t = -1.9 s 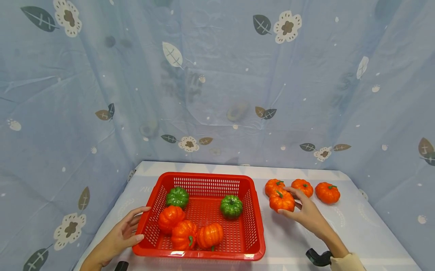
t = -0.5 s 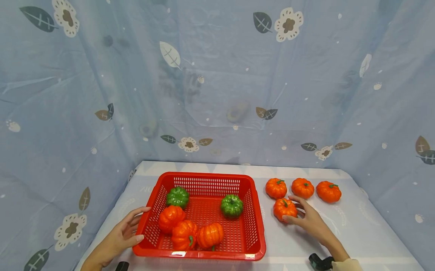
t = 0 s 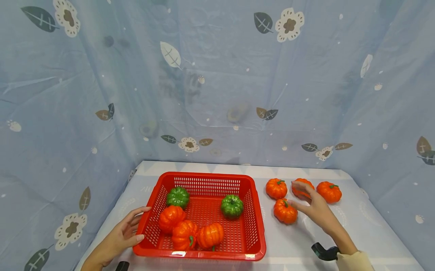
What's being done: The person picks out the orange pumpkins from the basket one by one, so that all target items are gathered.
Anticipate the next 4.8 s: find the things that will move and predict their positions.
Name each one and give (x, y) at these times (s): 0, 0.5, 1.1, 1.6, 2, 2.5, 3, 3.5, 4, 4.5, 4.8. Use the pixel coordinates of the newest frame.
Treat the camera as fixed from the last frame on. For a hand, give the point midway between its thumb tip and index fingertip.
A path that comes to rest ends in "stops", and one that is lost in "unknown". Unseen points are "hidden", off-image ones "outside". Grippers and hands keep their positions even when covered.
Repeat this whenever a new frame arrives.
orange pumpkin: (210, 236) (210, 236) (210, 236) (210, 236) (210, 235) (210, 223) (210, 223) (213, 222) (207, 210) (217, 197) (226, 195)
right hand: (288, 193) (264, 187) (228, 198) (206, 226) (204, 234) (204, 220) (203, 224) (204, 224) (200, 211) (210, 198) (220, 194)

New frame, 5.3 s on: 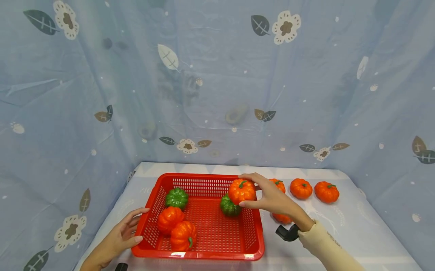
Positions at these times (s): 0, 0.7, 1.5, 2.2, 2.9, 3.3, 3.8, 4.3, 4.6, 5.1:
orange pumpkin: (242, 192) (271, 200) (307, 207) (312, 212) (310, 213) stops
right hand: (238, 191) (268, 196) (306, 202) (310, 207) (308, 209) (309, 207) (311, 193) (285, 188) (270, 187) (239, 187)

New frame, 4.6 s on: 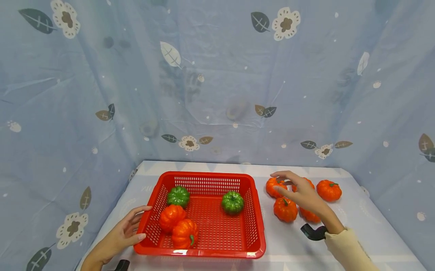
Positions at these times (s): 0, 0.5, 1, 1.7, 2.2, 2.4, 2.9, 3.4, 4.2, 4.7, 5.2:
orange pumpkin: (185, 234) (185, 234) (185, 234) (185, 234) (185, 236) (188, 235) (195, 236) (196, 233) (198, 217) (212, 203) (228, 198)
right hand: (272, 183) (241, 184) (212, 196) (188, 232) (184, 236) (187, 235) (190, 240) (190, 235) (190, 218) (204, 205) (222, 197)

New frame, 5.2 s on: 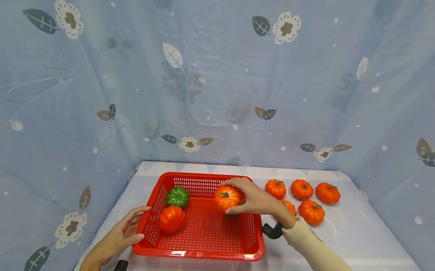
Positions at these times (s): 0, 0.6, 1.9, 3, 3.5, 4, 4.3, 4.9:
orange pumpkin: (228, 199) (247, 197) (309, 201) (342, 210) (340, 215) stops
right hand: (222, 198) (241, 196) (306, 197) (342, 204) (339, 210) (338, 207) (345, 201) (312, 182)

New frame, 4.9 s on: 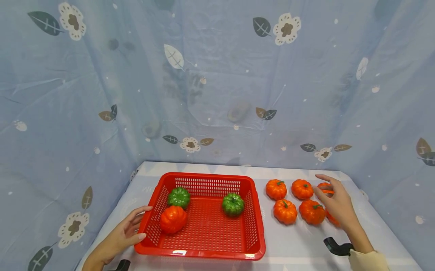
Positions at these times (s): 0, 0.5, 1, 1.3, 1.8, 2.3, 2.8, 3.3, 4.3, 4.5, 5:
orange pumpkin: (173, 219) (173, 219) (173, 219) (173, 219) (173, 219) (173, 219) (174, 222) (184, 231) (184, 211) (190, 207) (214, 198)
right hand: (313, 182) (272, 175) (235, 177) (216, 180) (184, 193) (167, 208) (166, 218) (177, 229) (176, 214) (181, 210) (206, 198)

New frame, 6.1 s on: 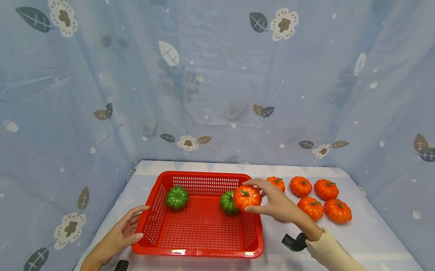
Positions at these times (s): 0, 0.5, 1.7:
orange pumpkin: (247, 198) (263, 201) (293, 227)
right hand: (242, 197) (259, 199) (290, 224)

